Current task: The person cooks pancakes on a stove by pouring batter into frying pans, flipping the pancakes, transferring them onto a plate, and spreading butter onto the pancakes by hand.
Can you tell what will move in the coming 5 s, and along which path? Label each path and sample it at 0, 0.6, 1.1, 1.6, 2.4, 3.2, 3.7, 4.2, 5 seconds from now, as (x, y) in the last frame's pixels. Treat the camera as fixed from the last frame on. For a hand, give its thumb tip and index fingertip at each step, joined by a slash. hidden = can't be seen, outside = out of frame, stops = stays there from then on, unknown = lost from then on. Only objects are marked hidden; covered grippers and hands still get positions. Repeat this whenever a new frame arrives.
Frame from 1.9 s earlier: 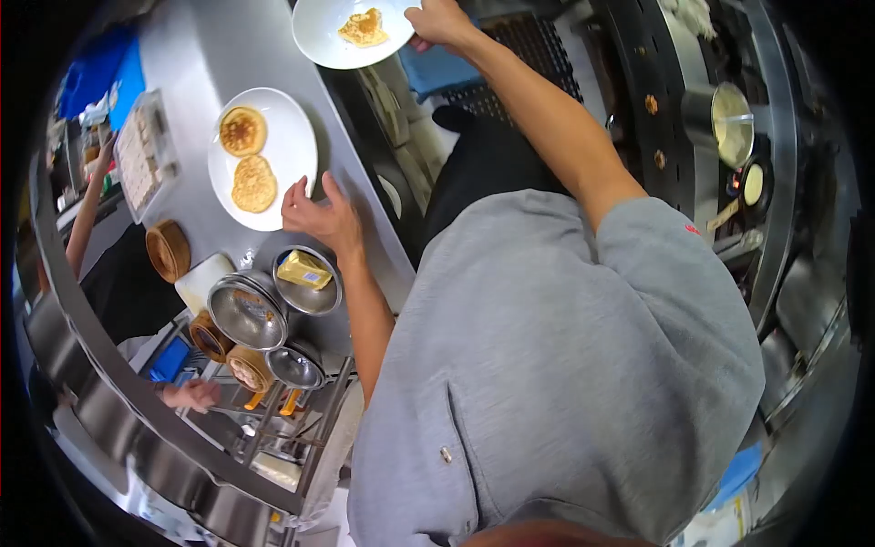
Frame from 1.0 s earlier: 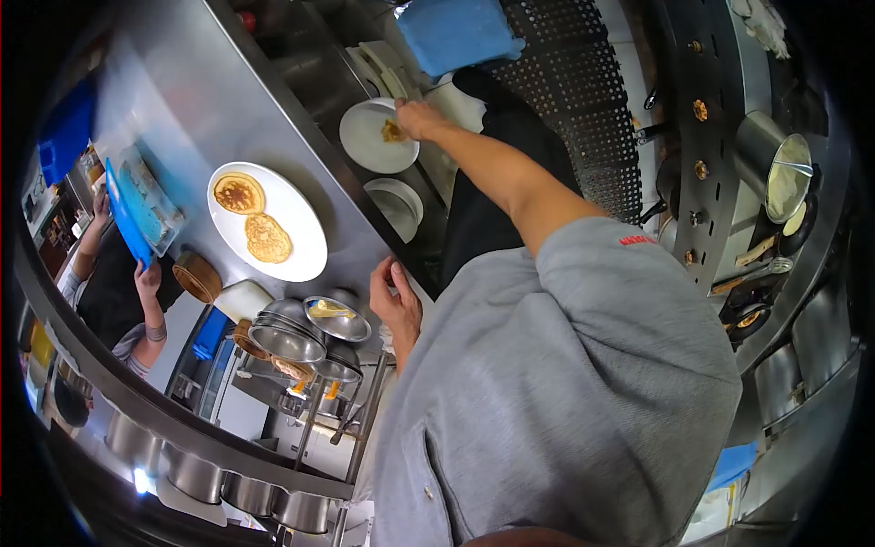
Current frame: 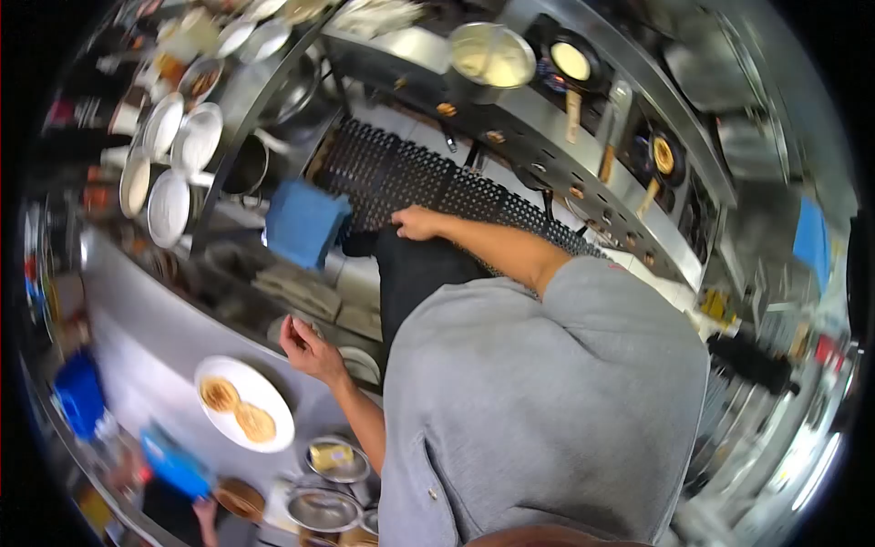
black frying pan with wooden handle: (662, 156) (662, 156) (662, 158) (685, 117) (601, 43) (660, 158) (666, 168) (679, 128) (589, 70)
browned pancake: (663, 155) (663, 155) (662, 157) (690, 122) (619, 54) (660, 158) (668, 175) (688, 146) (496, 130)
left hand: (298, 320)/(292, 315) (388, 271)/(384, 278) (501, 208)/(491, 211) (698, 138)/(692, 135) (653, 79)/(644, 69) (572, 201)/(566, 199) (586, 207)/(583, 208) (689, 159)/(681, 152) (488, 145)/(502, 119)
right hand: (397, 234)/(394, 225) (576, 235)/(572, 234) (646, 199)/(642, 200) (687, 201)/(691, 205) (666, 158)/(671, 156) (635, 201)/(628, 204) (646, 203)/(641, 205) (677, 206)/(673, 214) (651, 186)/(652, 184)

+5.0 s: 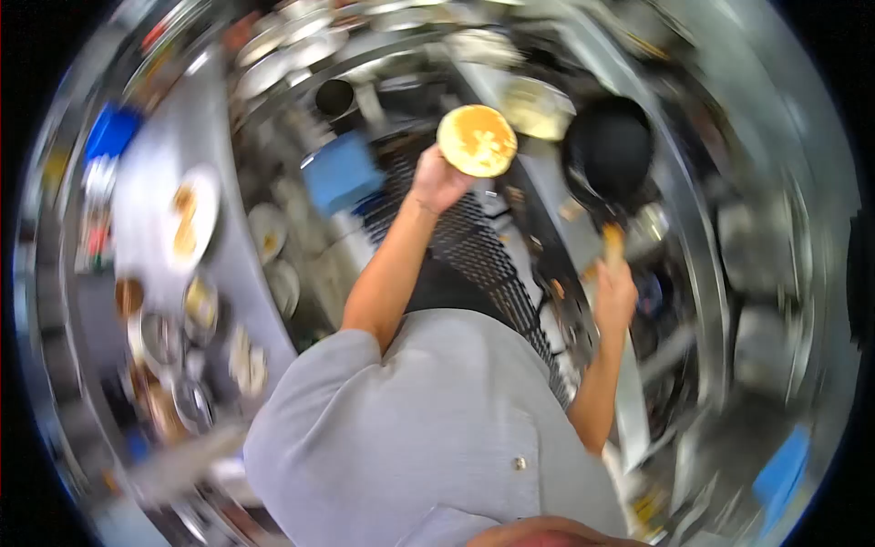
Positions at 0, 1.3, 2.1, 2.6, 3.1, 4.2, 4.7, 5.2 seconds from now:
black frying pan with wooden handle: (607, 150) (428, 93) (503, 128) (490, 127) (482, 123) (485, 115) (676, 288) (664, 295)
browned pancake: (477, 141) (200, 212) (202, 203) (204, 192) (197, 193) stops
left hand: (451, 134)/(475, 123) (209, 222)/(201, 214) (208, 217)/(201, 210) (195, 196)/(193, 193) (180, 206)/(182, 193) (186, 195)/(187, 190) (312, 146)/(314, 139) (332, 238)/(325, 230)
right hand: (602, 262)/(608, 268) (458, 174)/(467, 182) (508, 225)/(512, 235) (501, 226)/(506, 235) (495, 219)/(500, 230) (480, 229)/(484, 239) (617, 305)/(612, 311) (630, 320)/(636, 329)

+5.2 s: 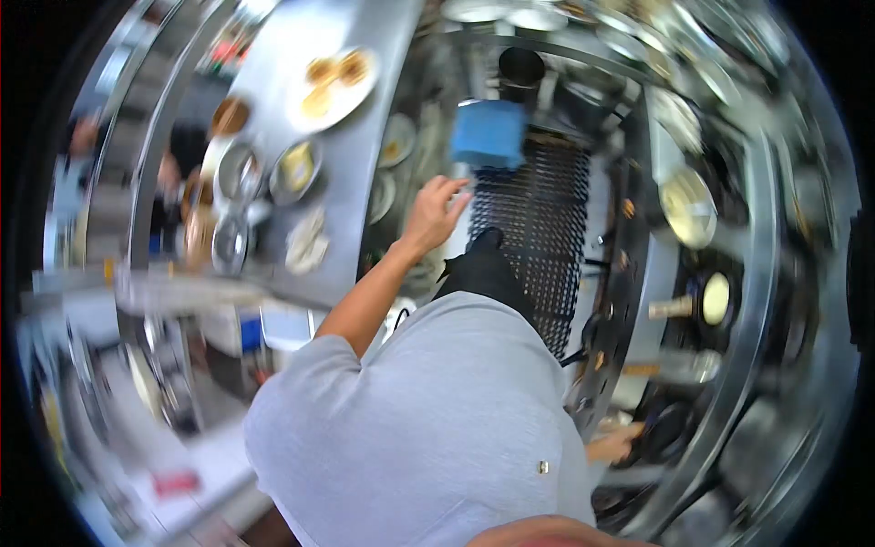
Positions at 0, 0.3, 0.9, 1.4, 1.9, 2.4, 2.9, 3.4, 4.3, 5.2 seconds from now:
small steel butter bowl: (295, 172) (295, 172) (403, 171) (580, 270) (640, 408) (653, 422) (639, 385) (621, 353) (323, 183) (313, 188)
wrapped butter block: (297, 168) (297, 168) (417, 170) (573, 260) (626, 378) (650, 409) (678, 444) (672, 433) (328, 169) (314, 186)
left hand: (465, 197)/(463, 185) (308, 204)/(313, 206) (386, 199)/(383, 193) (545, 279)/(547, 275) (620, 398)/(625, 397) (636, 408)/(639, 405) (618, 374)/(622, 369) (593, 341)/(597, 335) (317, 218)/(319, 211) (322, 191)/(310, 197)
right hand: (631, 429)/(629, 439) (685, 307)/(693, 306) (410, 166)/(420, 133) (580, 283)/(613, 277) (623, 395)/(644, 407) (651, 420)/(660, 424) (671, 438)/(680, 443) (671, 432)/(680, 437) (523, 220)/(528, 223) (670, 303)/(660, 300)

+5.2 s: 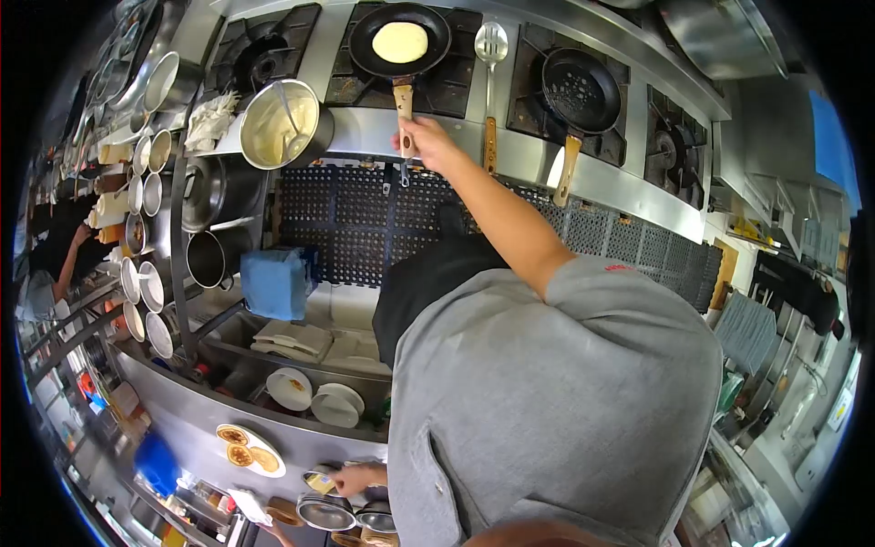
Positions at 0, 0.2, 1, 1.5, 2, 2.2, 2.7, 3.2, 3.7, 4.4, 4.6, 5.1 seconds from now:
black frying pan with wooden handle: (401, 42) (393, 51) (394, 105) (418, 117) hidden hidden (408, 52) stops
pancake with one pale side: (399, 42) (393, 53) (400, 114) (415, 124) hidden hidden (416, 53) (410, 51) stops
metal ladle: (291, 119) (291, 119) (291, 119) (291, 119) (291, 119) (291, 119) (291, 119) (291, 119) (291, 119) (291, 119) (291, 125) (290, 138)
left hand: (326, 471)/(333, 477) (292, 417)/(295, 420) (238, 342)/(242, 344) (247, 320)/(252, 319) (212, 281)/(216, 278) (228, 296)/(232, 293) (268, 333)/(273, 332) (277, 277)/(281, 279) (255, 162)/(259, 166) (259, 339)/(270, 338) (274, 352)/(282, 347) (258, 152)/(263, 158)
right hand: (399, 123)/(398, 132) (405, 136)/(406, 145) (407, 180)/(416, 193) (446, 193)/(456, 213) unknown

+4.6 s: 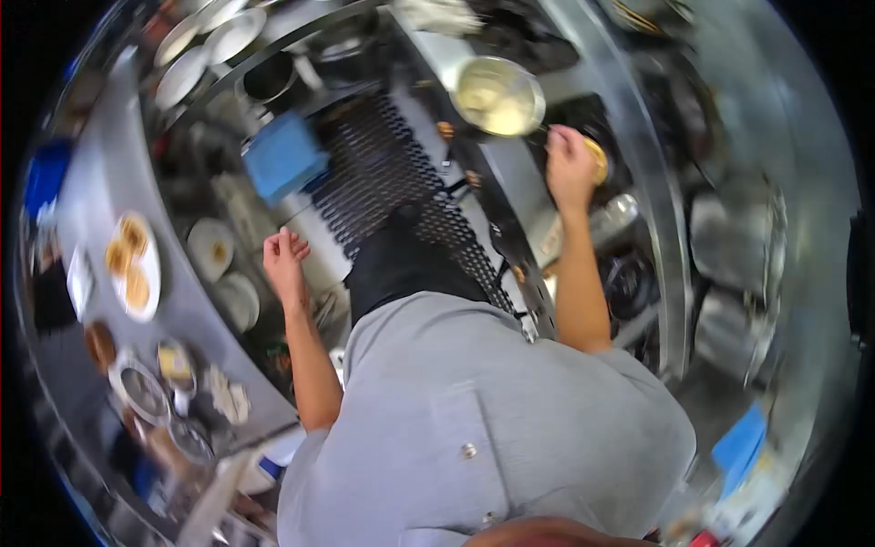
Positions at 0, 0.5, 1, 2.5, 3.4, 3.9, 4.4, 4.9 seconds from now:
steel batter pot: (498, 96) (492, 96) (493, 93) (637, 278) (627, 303) (633, 302) (639, 290) (636, 287)
metal ladle: (495, 105) (482, 110) (488, 103) (633, 289) (600, 304) (631, 307) (656, 302) (638, 294)
left hand: (286, 221)/(292, 223) (462, 90)/(452, 94) (467, 96)/(457, 70) (627, 255)/(615, 255) (620, 281)/(606, 283) (629, 279)/(614, 281) (631, 269)/(620, 268) (624, 262)/(609, 266)
right hand: (554, 135)/(553, 130) (490, 96)/(500, 98) (522, 102)/(522, 100) (633, 318)/(635, 316) (626, 331)/(618, 335) (653, 340)/(646, 341) (665, 333)/(660, 334) (630, 322)/(633, 321)

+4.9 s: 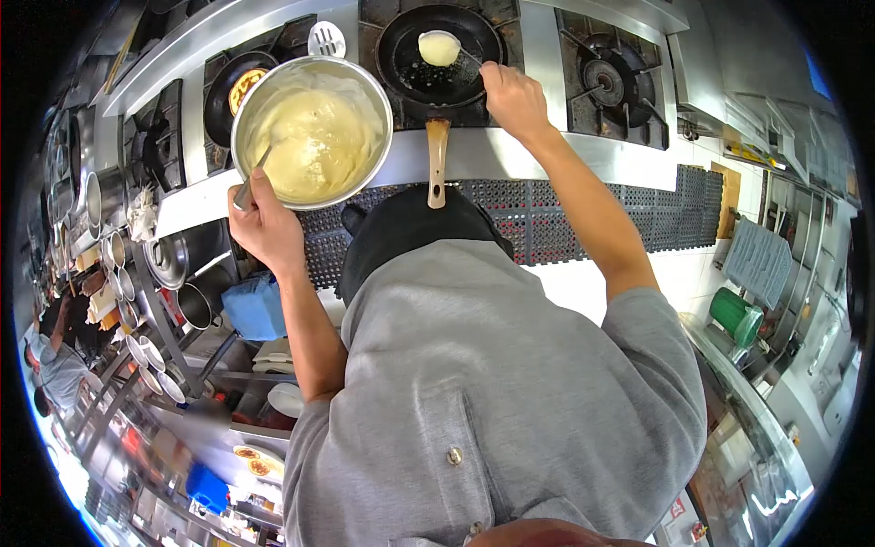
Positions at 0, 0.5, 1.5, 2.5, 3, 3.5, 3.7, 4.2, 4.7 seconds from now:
steel batter pot: (312, 133) (294, 167) (285, 196) (281, 201) (280, 200) (278, 199) (277, 198) (272, 201) (268, 208)
metal ladle: (443, 49) (436, 53) (434, 47) (446, 44) (440, 40) (434, 41) (426, 40) (432, 42) (435, 37)
left hand: (255, 171)/(269, 186) (242, 211)/(258, 223) (237, 243)/(253, 255) (237, 249)/(251, 256) (237, 251)/(251, 259) (234, 249)/(249, 256) (234, 248)/(249, 254) (229, 250)/(245, 261) (228, 257)/(242, 267)
right hand: (492, 78)/(490, 74) (488, 84)/(489, 78) (491, 84)/(487, 79) (495, 77)/(495, 71) (489, 69)/(490, 64) (484, 67)/(484, 61) (476, 67)/(476, 62) (482, 67)/(482, 63) (482, 62)/(483, 57)

